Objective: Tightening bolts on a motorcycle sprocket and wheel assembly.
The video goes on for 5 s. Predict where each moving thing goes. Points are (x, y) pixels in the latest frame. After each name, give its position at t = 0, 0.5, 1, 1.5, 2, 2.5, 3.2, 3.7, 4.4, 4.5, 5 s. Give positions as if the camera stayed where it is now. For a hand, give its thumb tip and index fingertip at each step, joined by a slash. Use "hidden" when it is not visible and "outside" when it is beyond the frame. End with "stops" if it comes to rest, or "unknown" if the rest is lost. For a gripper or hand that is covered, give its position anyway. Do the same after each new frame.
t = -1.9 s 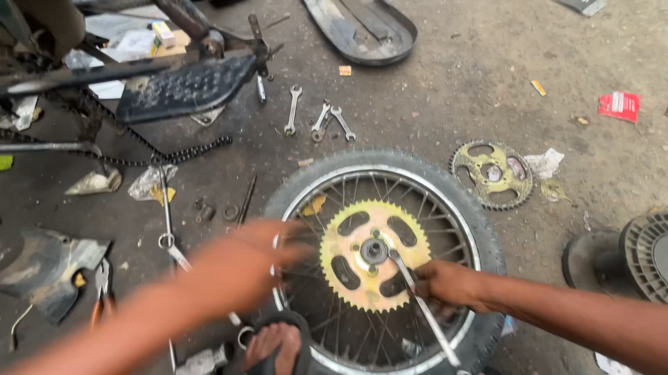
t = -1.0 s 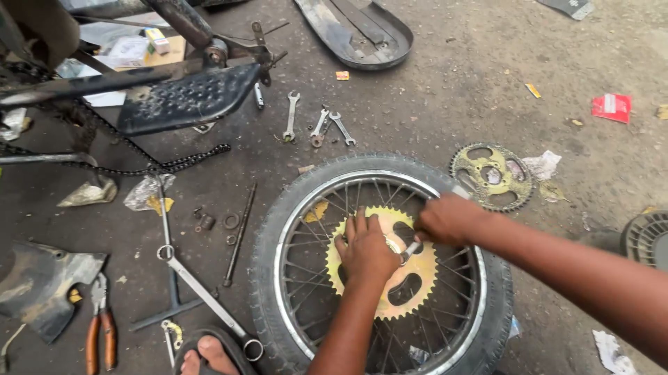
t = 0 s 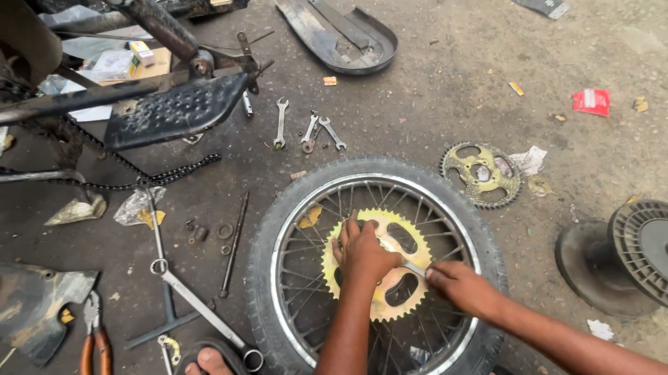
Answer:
long silver ring spanner: (444, 283) (440, 269) (424, 214) (452, 249) (440, 281) (440, 279) (440, 308) (435, 223) (450, 243) (436, 298) (430, 222)
right hand: (430, 275)/(428, 290) (424, 268)/(425, 272) (408, 240)/(412, 232) (417, 255)/(426, 257) (427, 267)/(426, 285) (423, 267)/(425, 269) (422, 287)/(415, 294) (418, 235)/(425, 233) (431, 249)/(436, 246) (420, 287)/(419, 292) (418, 235)/(426, 228)

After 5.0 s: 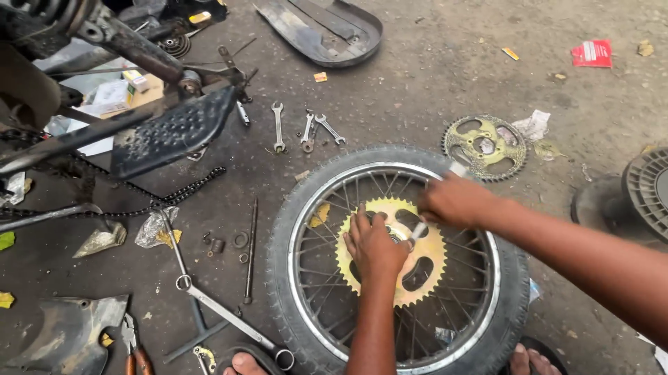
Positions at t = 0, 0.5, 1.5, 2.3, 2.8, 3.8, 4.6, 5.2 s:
long silver ring spanner: (435, 206) (453, 209) (462, 222) (407, 180) (381, 179) (401, 177) (402, 175) (443, 225)
left hand: (411, 245)/(383, 217) (417, 243)/(387, 215) (418, 245)/(384, 218) (398, 230)/(370, 209) (393, 228)/(349, 205) (395, 231)/(354, 205) (394, 227)/(354, 203) (397, 224)/(357, 200)
right hand: (424, 220)/(432, 213) (436, 226)/(444, 221) (436, 249)/(445, 235) (402, 213)/(400, 206) (386, 204)/(381, 196) (394, 203)/(397, 201) (395, 202)/(395, 201) (422, 225)/(423, 233)

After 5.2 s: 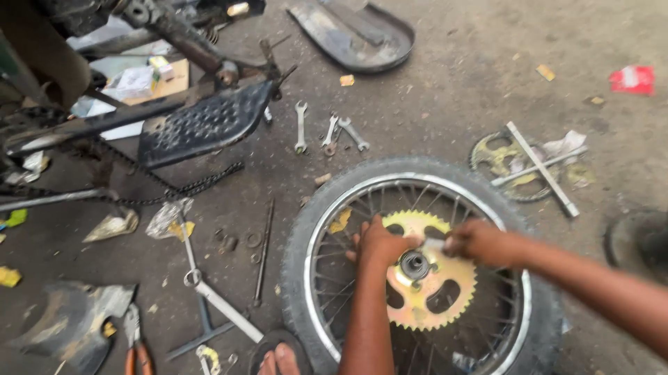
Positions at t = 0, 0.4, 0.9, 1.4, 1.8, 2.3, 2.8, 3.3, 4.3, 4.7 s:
long silver ring spanner: (468, 248) (413, 191) (474, 245) (443, 205) (473, 233) (460, 215) (453, 207) (434, 202) (458, 282) (435, 202)
right hand: (444, 246)/(445, 255) (408, 220)/(408, 216) (443, 244)/(450, 250) (424, 224)/(425, 221) (444, 241)/(448, 243) (439, 236)/(446, 240) (443, 218)/(443, 219) (428, 213)/(427, 216) (443, 265)/(442, 278) (431, 214)/(435, 210)

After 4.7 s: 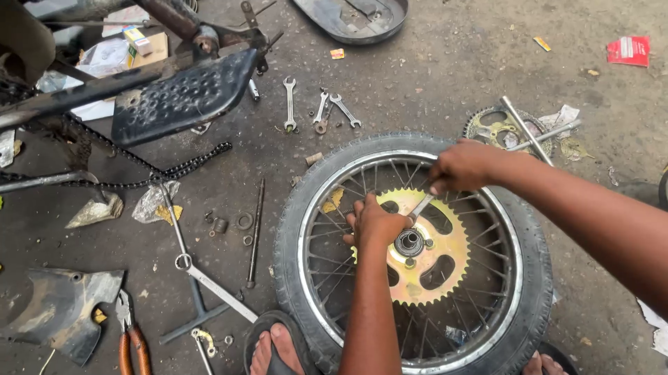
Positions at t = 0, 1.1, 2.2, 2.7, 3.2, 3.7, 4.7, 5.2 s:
long silver ring spanner: (437, 184) (439, 276) (464, 204) (437, 172) (436, 175) (455, 211) (451, 250) (463, 258)
left hand: (415, 225)/(371, 197) (411, 221)/(367, 192) (413, 224)/(366, 190) (411, 225)/(366, 194) (407, 222)/(362, 194) (404, 222)/(364, 195) (404, 235)/(355, 198) (405, 266)/(365, 237)
right hand: (433, 196)/(436, 192) (431, 260)/(424, 272) (456, 216)/(457, 206) (439, 189)/(437, 169) (440, 181)/(439, 164) (465, 212)/(479, 206) (467, 260)/(477, 255) (472, 269)/(465, 251)

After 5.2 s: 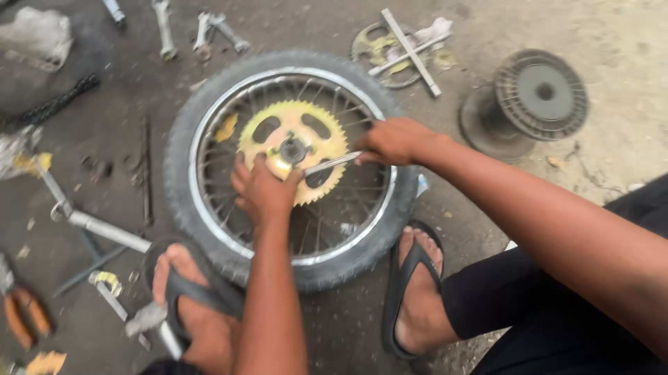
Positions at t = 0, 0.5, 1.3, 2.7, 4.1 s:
long silver ring spanner: (353, 157) (343, 148) (344, 165) (347, 134) (332, 225)
right hand: (359, 164)/(355, 152) (352, 149)/(354, 139) (349, 177)/(348, 167) (330, 154)/(334, 149) (318, 198)/(314, 211)

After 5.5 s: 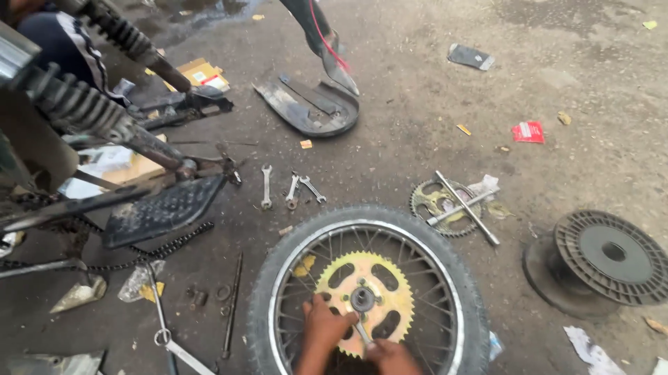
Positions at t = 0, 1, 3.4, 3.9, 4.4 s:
long silver ring spanner: hidden (381, 370) (403, 346) (404, 339) (403, 357)

